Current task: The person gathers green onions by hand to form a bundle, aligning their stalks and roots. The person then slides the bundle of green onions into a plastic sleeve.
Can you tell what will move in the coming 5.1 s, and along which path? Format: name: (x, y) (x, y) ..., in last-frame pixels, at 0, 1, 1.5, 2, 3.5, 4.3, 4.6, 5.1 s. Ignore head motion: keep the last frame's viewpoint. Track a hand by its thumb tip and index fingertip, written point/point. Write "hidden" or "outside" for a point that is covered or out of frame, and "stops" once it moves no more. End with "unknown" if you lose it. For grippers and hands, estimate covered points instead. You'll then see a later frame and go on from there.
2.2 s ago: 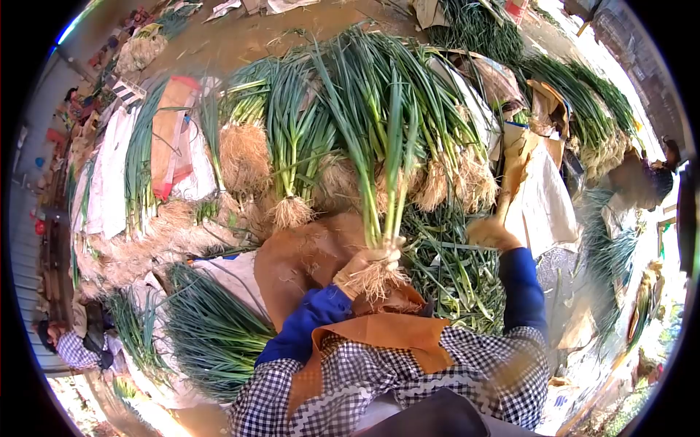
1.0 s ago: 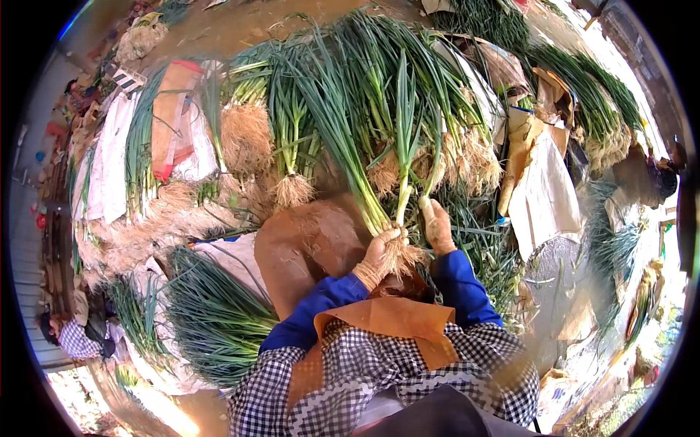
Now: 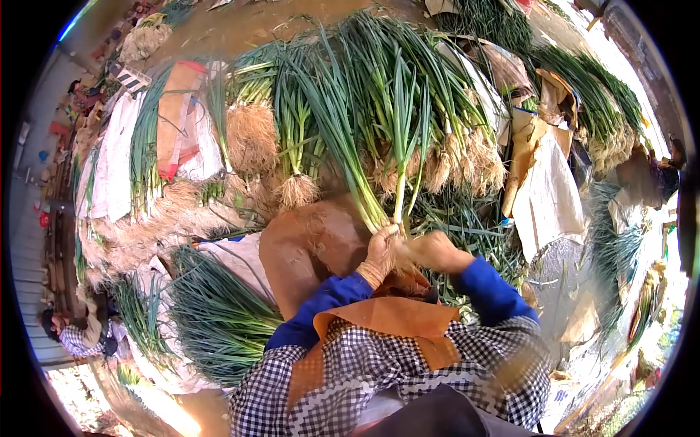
bundle of green onions: (361, 184) (378, 179) (335, 144) (362, 181) (367, 187) (358, 170) stops
left hand: (393, 227)/(397, 223) (399, 229)/(409, 225) (368, 197)/(380, 177) (413, 235)/(420, 232) (424, 244)/(427, 229) (393, 208)/(398, 206) (399, 217)/(400, 206) (399, 216)/(398, 210)
right hand: (410, 253)/(409, 248) (487, 193)/(487, 190) (444, 129)/(450, 129) (425, 189)/(430, 191) (453, 189)/(444, 187) (481, 270)/(478, 268) (442, 217)/(455, 203) (406, 239)/(405, 238)

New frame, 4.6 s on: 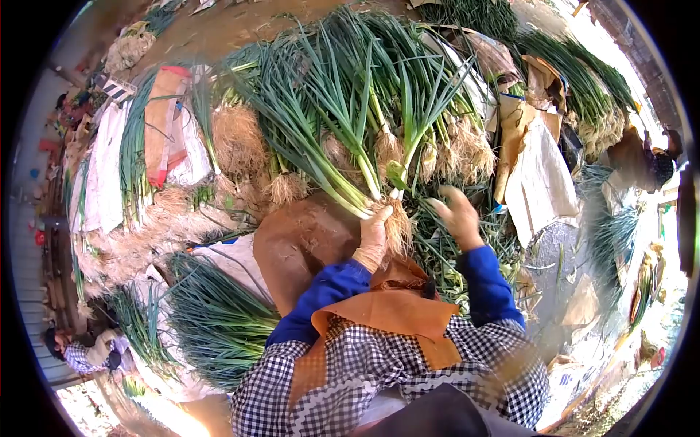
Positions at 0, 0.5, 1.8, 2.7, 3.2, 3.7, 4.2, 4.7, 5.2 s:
bundle of green onions: (350, 164) (347, 164) (354, 150) (337, 144) (349, 157) (350, 151) (343, 143) (339, 145) (340, 148)
left hand: (390, 209)/(390, 197) (390, 207)/(388, 202) (384, 219)/(395, 204) (368, 215)/(378, 193) (387, 224)/(393, 211) (369, 210)/(379, 201) (347, 210)/(370, 198) (351, 211)/(372, 197) (355, 216)/(376, 205)
right hand: (434, 206)/(446, 192) (398, 230)/(396, 229) (421, 144)/(435, 145) (415, 160)/(424, 160) (401, 149)/(399, 151) (454, 212)/(457, 216) (410, 239)/(410, 236) (395, 147)/(387, 152) (376, 142)/(362, 146)

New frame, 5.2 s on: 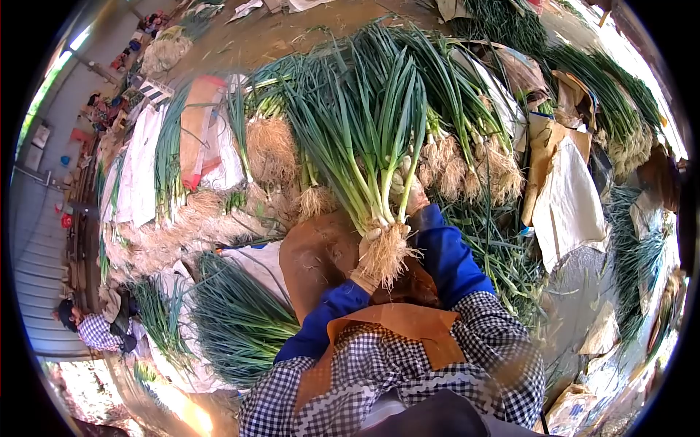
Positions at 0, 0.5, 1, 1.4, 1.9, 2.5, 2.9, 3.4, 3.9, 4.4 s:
bundle of green onions: (366, 166) (364, 165) (332, 164) (364, 181) (364, 183) (355, 175) (335, 168) (342, 171) (355, 168) (359, 159)
left hand: (377, 232)/(399, 223) (368, 224)/(392, 215) (377, 227)/(391, 203) (411, 243)/(420, 230) (406, 239)/(410, 228) (393, 230)/(407, 216) (374, 231)/(393, 215) (387, 235)/(399, 224) (382, 225)/(394, 212) (378, 235)/(402, 218)
right hand: (402, 161)/(388, 165) (448, 181)/(443, 187) (455, 167)/(453, 172) (437, 207)/(434, 211) (442, 201)/(430, 208) (447, 237)/(442, 244) (422, 181)/(407, 188) (411, 173)/(397, 179) (476, 253)/(485, 255) (406, 187)/(404, 192)

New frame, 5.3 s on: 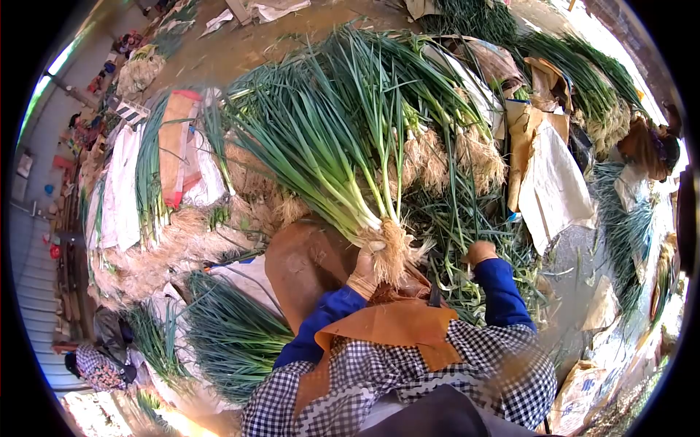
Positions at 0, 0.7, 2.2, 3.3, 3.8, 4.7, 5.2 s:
bundle of green onions: (345, 175) (344, 172) (341, 183) (341, 177) (340, 170) (323, 175) (327, 174)
left hand: (384, 244)/(395, 226) (375, 241)/(393, 220) (390, 244)/(400, 225) (366, 237)/(383, 225) (366, 236)/(377, 226) (340, 239)/(364, 225) (341, 237)/(363, 223)
right hand: (455, 243)/(468, 248) (448, 219)/(447, 235) (414, 204)/(419, 214) (460, 241)/(462, 253) (398, 268)/(408, 276) (390, 227)/(387, 234) (402, 228)/(401, 234)

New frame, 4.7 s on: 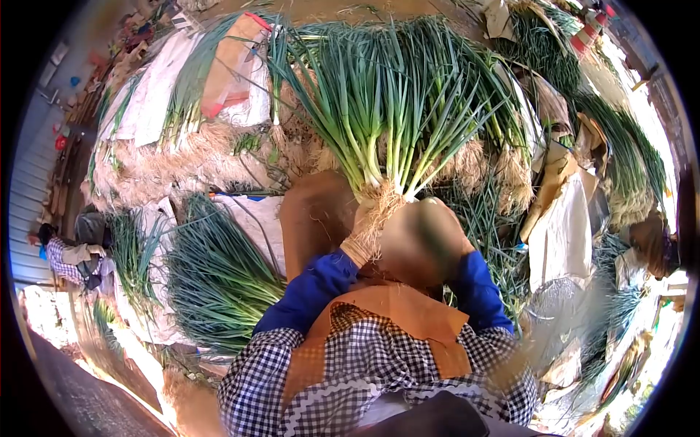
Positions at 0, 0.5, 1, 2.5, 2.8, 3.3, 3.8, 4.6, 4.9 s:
bundle of green onions: (383, 133) (387, 134) (380, 132) (404, 163) (428, 170) (455, 172) (386, 173) (343, 183) (310, 177)
left hand: (377, 199)/(402, 195) (379, 197)/(403, 192) (376, 199)/(401, 194) (422, 269)/(410, 240) (406, 194)/(402, 166) (349, 126)/(353, 120) (388, 237)/(408, 241) (327, 229)/(360, 212) (287, 234)/(320, 212)
right hand: (428, 204)/(421, 211) (437, 210)/(432, 216) (447, 213)/(438, 216) (431, 220)/(412, 220) (458, 224)/(447, 227) (488, 224)/(476, 224) (386, 250)/(400, 199) (379, 174)/(368, 167) (424, 169)/(416, 173)

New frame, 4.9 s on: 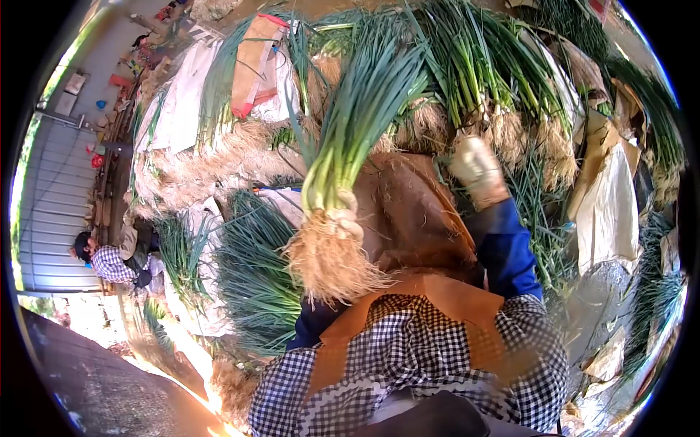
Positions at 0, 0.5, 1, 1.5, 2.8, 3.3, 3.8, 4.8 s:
bundle of green onions: (341, 164) (350, 154) (357, 150) (359, 146) (357, 161) (345, 153) (350, 153) (235, 252)
left hand: (323, 222)/(356, 198) (313, 236)/(347, 211) (317, 237)/(351, 213) (319, 235)/(355, 213) (328, 231)/(365, 209) (308, 232)/(347, 210) (320, 226)/(360, 206) (298, 308)/(255, 290)
right hand: (459, 146)/(451, 151) (378, 151)/(378, 168) (385, 141)/(380, 157) (385, 140)/(389, 134) (377, 175)/(380, 158) (413, 158)/(413, 143) (384, 146)/(379, 143) (263, 272)/(258, 239)

